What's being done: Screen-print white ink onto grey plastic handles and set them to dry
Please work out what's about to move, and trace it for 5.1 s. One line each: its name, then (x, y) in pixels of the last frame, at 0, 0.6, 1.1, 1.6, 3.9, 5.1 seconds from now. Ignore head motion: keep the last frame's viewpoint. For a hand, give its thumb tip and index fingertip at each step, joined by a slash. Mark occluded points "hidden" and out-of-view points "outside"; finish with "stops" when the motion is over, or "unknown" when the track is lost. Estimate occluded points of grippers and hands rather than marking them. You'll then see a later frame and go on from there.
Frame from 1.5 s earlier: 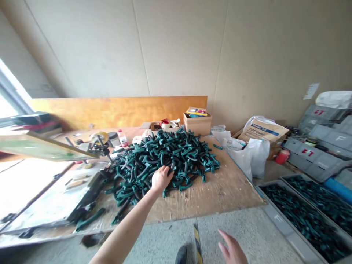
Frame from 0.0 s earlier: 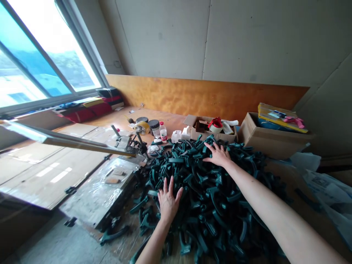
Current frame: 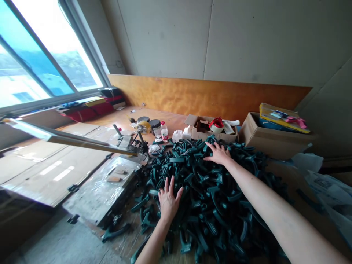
left hand: (180, 189)/(172, 178) (156, 157)/(156, 158) (167, 150)/(164, 155) (162, 144)/(161, 145) (275, 226)/(270, 217) (297, 262)/(270, 258)
right hand: (204, 158)/(207, 143) (207, 154)/(206, 145) (198, 151)/(196, 146) (199, 149)/(198, 146) outside unknown

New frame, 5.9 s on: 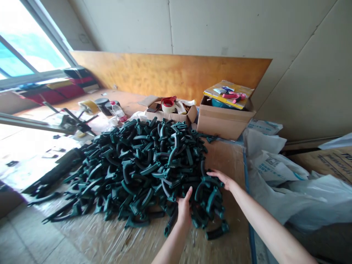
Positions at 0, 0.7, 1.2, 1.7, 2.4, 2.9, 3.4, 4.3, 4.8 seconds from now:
bunch of plastic handles: (206, 199) (199, 226) (199, 226) (199, 226) (185, 231) (174, 215) hidden hidden hidden
grey-green plastic handle: hidden hidden hidden hidden hidden outside outside (173, 206) hidden
left hand: (191, 187)/(182, 187) (137, 150)/(134, 150) (141, 130)/(137, 123) (134, 135)/(133, 130) (190, 245)/(175, 213) (176, 224)/(173, 200) (119, 144)/(113, 136) (157, 223)/(162, 215) unknown
right hand: (206, 173)/(204, 171) (141, 143)/(149, 131) (157, 140)/(158, 132) (170, 143)/(169, 132) (187, 218)/(195, 204) (184, 205)/(185, 197) (152, 142)/(156, 135) (185, 207)/(184, 195) (144, 153)/(158, 135)

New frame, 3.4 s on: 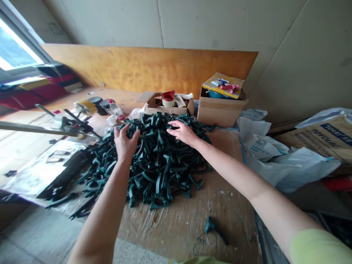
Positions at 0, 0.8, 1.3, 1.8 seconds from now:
grey-green plastic handle: (216, 230) (193, 183) hidden hidden
left hand: (139, 137)/(130, 131) (180, 199)/(184, 192) unknown
right hand: (169, 132)/(170, 126) (198, 186)/(195, 178) (167, 141)/(173, 126) outside

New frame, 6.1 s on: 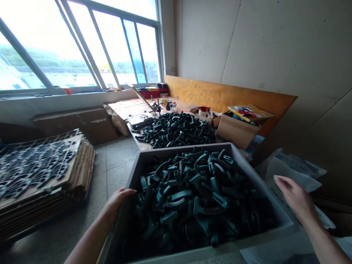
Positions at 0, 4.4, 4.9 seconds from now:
grey crate of plastic handles: (201, 202) (194, 137) (189, 134)
right hand: (273, 179)/(273, 180) (212, 122)/(222, 120) (213, 113)/(223, 115)

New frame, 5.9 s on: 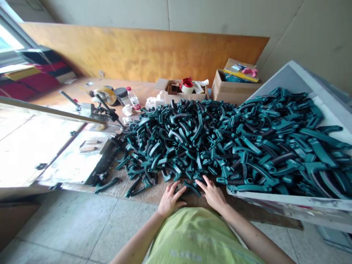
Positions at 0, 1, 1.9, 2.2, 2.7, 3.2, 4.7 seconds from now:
screen printing frame: (49, 111) (49, 111) (49, 111) (49, 111) (49, 111) (49, 111) outside
left hand: (184, 202)/(184, 187) (168, 133)/(165, 122) (107, 191)/(113, 188) (110, 163)/(116, 153) outside/(16, 136) outside outside/(3, 135)
right hand: (208, 193)/(196, 181) (198, 126)/(201, 114) (138, 191)/(135, 191) (146, 142)/(150, 135) (118, 154)/(118, 153) (116, 144)/(120, 138) unknown

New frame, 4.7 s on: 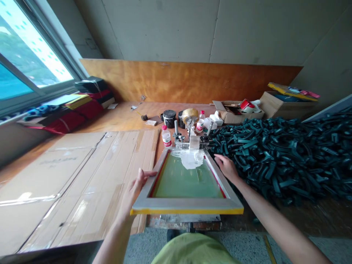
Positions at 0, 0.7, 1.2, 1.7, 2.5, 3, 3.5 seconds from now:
screen printing frame: (187, 180) (183, 188) (182, 189) (183, 186) (183, 189) (185, 186) (190, 141)
ink squeegee: (194, 143) (199, 152) (191, 156) (194, 165) (194, 175) (192, 146) hidden
left hand: (144, 170)/(155, 173) (158, 192)/(157, 183) (160, 195)/(159, 186) (161, 195)/(159, 189) (160, 195)/(159, 187) (147, 182)/(156, 182) (142, 140)/(154, 143)

